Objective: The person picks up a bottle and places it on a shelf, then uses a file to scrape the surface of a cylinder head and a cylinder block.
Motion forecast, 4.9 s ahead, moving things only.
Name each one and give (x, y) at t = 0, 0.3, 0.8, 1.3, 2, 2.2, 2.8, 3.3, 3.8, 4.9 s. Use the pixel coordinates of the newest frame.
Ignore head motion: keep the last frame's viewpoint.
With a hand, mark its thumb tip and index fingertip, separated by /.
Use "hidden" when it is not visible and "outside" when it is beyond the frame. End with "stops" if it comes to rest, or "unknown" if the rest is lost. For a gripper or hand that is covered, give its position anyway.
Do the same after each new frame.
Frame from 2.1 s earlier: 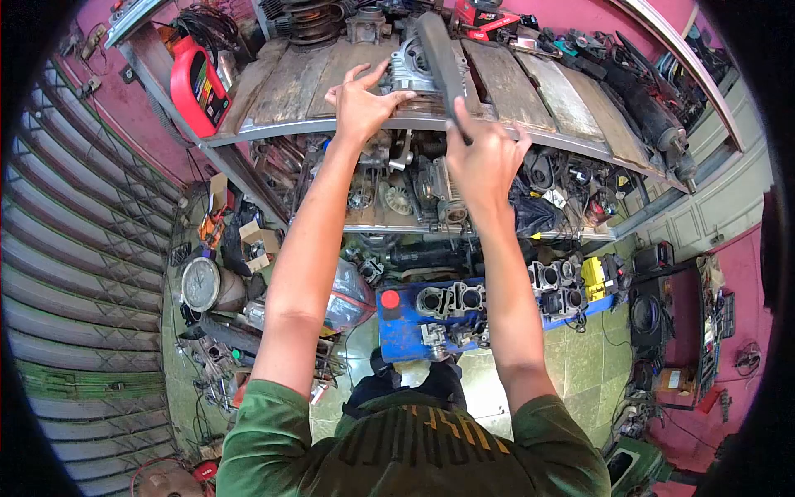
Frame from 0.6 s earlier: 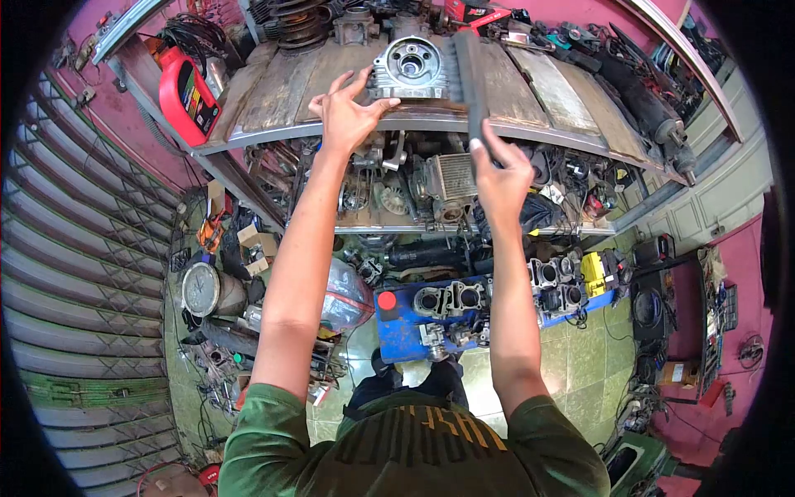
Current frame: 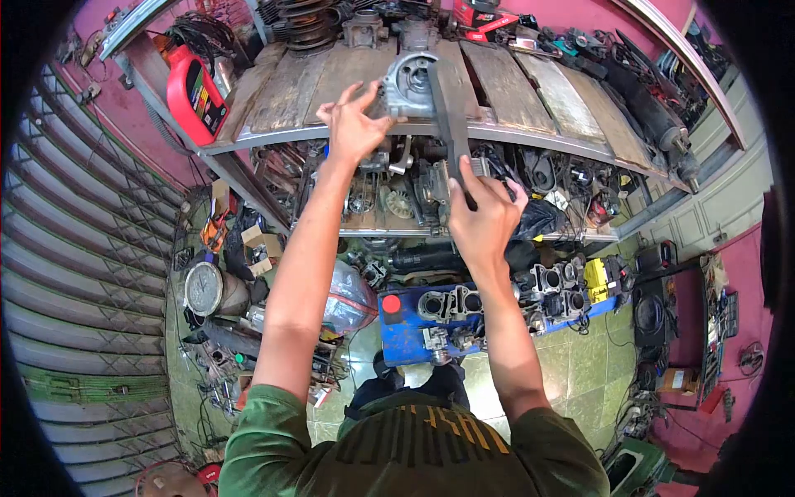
dark long-handled wire brush: (452, 122) (444, 115) (450, 131) (451, 130) (454, 126) (444, 116) (471, 145) (420, 79) (418, 97) (459, 96)
left hand: (401, 119)/(373, 82) (411, 117)/(386, 80) (411, 108)/(389, 83) (418, 85)/(403, 71) (419, 82)/(394, 62) (411, 76)/(387, 56) (401, 85)/(384, 69) (400, 116)/(390, 89) stops
right hand: (454, 181)/(460, 158) (446, 175)/(451, 152) (452, 188)/(459, 165) (451, 187)/(459, 165) (452, 184)/(459, 162) (445, 171)/(452, 150) (471, 200)/(480, 177) (438, 139)/(438, 112) (434, 165)/(435, 138) (459, 161)/(470, 137)

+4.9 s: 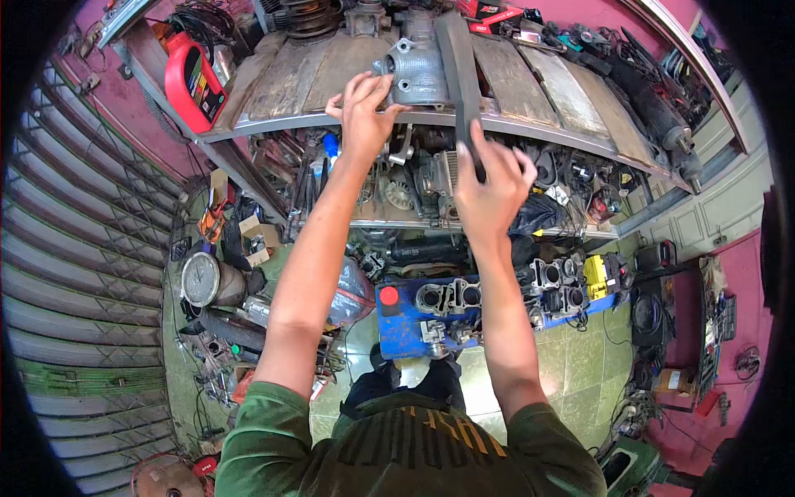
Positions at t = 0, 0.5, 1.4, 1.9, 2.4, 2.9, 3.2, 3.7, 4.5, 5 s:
dark long-handled wire brush: (463, 82) (473, 79) (460, 116) (430, 112) (472, 110) (520, 83) (520, 75) (531, 85) stops
grey finned cylinder head: (419, 72) (423, 72) (420, 69) (426, 70) (420, 69) (422, 68) (422, 67) (420, 69) (418, 70) (395, 70)
left hand: (401, 108)/(390, 80) (404, 106)/(392, 76) (406, 102)/(390, 72) (403, 107)/(387, 76) (405, 97)/(386, 68) (406, 95)/(384, 67) (408, 93)/(384, 65) (411, 86)/(387, 59) (410, 76)/(385, 56) (386, 74)/(365, 51)
right hand: (462, 150)/(473, 125) (468, 140)/(481, 118) (452, 178)/(463, 155) (445, 177)/(450, 152) (475, 179)/(484, 158) (526, 112)/(532, 97) (524, 99)/(528, 87) (478, 80)/(496, 53) (436, 68)/(437, 48) (416, 75)/(420, 54)

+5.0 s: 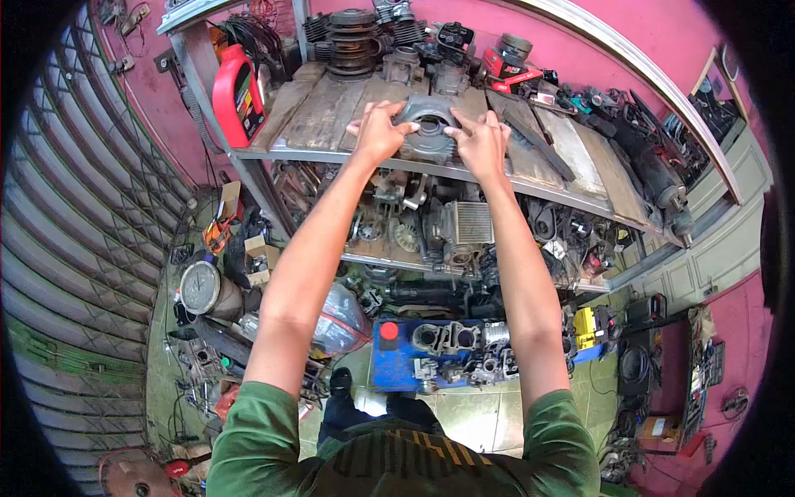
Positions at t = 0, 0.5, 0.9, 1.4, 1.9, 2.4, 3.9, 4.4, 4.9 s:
grey finned cylinder head: (429, 125) (313, 118) (294, 116) (294, 118) (298, 117) (309, 116) (325, 90) stops
left hand: (420, 128)/(404, 102) (299, 125)/(291, 101) (282, 124)/(275, 104) (279, 129)/(278, 94) (275, 124)/(281, 91) (284, 111)/(292, 84) (307, 82)/(314, 63) stops
right hand: (446, 132)/(452, 113) (324, 123)/(333, 105) (305, 120)/(310, 102) (308, 122)/(311, 102) (312, 122)/(298, 95) (327, 116)/(310, 84) (342, 91)/(330, 62) (343, 81)/(343, 64) (341, 81)/(342, 66)

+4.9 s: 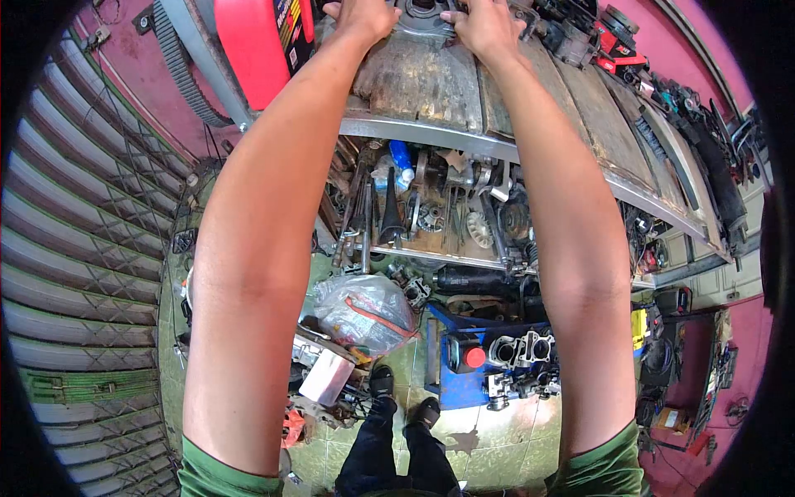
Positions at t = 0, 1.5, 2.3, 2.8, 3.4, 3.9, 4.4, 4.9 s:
grey finned cylinder head: (422, 17) (407, 11) outside hidden hidden hidden hidden hidden
left hand: (391, 5)/outside (368, 7)/outside (381, 17)/outside (462, 328)/(463, 319) (531, 419)/(528, 417) (541, 424)/(537, 421) (562, 418)/(559, 415) (614, 393)/(620, 382)
right hand: (451, 12)/outside (421, 30)/outside (422, 25)/outside (492, 345)/(490, 337) (540, 423)/(536, 411) (548, 431)/(545, 421) (567, 430)/(567, 416) (616, 401)/(628, 383)

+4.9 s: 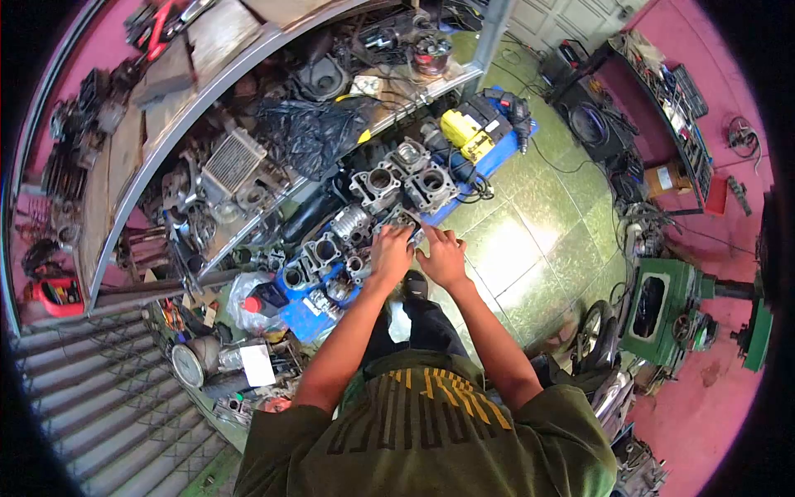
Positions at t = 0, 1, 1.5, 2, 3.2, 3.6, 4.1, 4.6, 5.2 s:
dark long-handled wire brush: (164, 87) (164, 87) (164, 87) (164, 87) (164, 87) (161, 87) (158, 87) (159, 88) (146, 97)
silver cylinder block with round bore: (431, 186) (437, 183) (439, 183) (450, 184) (105, 192) (113, 166) stops
left hand: (411, 247)/(411, 230) (412, 187)/(423, 179) (417, 188)/(428, 182) (428, 192)/(439, 183) (104, 217)/(93, 198) (106, 187)/(98, 165) (111, 184)/(99, 180) (106, 180)/(90, 163) (109, 184)/(98, 171)
right hand: (419, 255)/(423, 224) (420, 210)/(437, 189) (429, 210)/(444, 187) (449, 219)/(461, 186) (120, 203)/(97, 180) (117, 170)/(106, 146) (169, 92)/(177, 70) (174, 101)/(174, 75) (166, 104)/(175, 82)

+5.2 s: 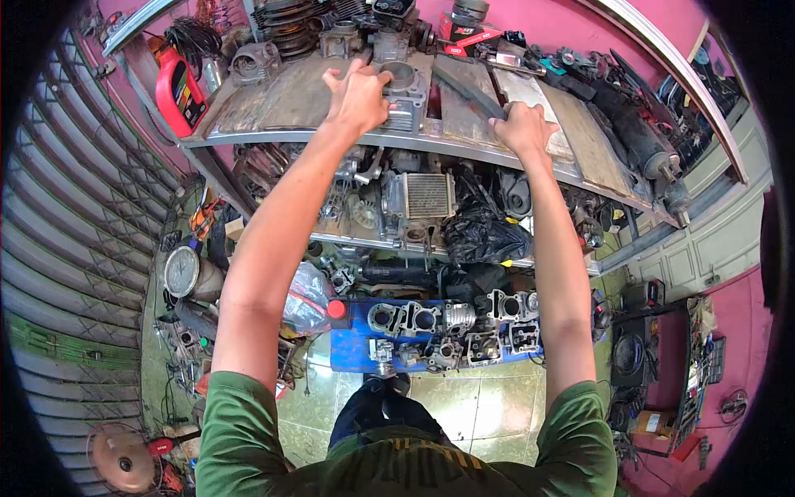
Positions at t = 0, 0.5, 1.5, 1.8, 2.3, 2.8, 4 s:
dark long-handled wire brush: (472, 94) (455, 70) (426, 101) (427, 95) (426, 94) (411, 91) (410, 80)
silver cylinder block with round bore: (402, 94) (406, 82) (396, 87) (397, 86) stops
left hand: (386, 106)/(389, 82) (389, 97)/(395, 72) (390, 119)/(381, 88) (391, 119)/(385, 99) stops
right hand: (493, 128)/(509, 122) (461, 113)/(484, 119) (430, 159)/(453, 146) (433, 157)/(452, 143) (432, 155)/(454, 141) (424, 159)/(431, 118) (424, 143)/(425, 110)

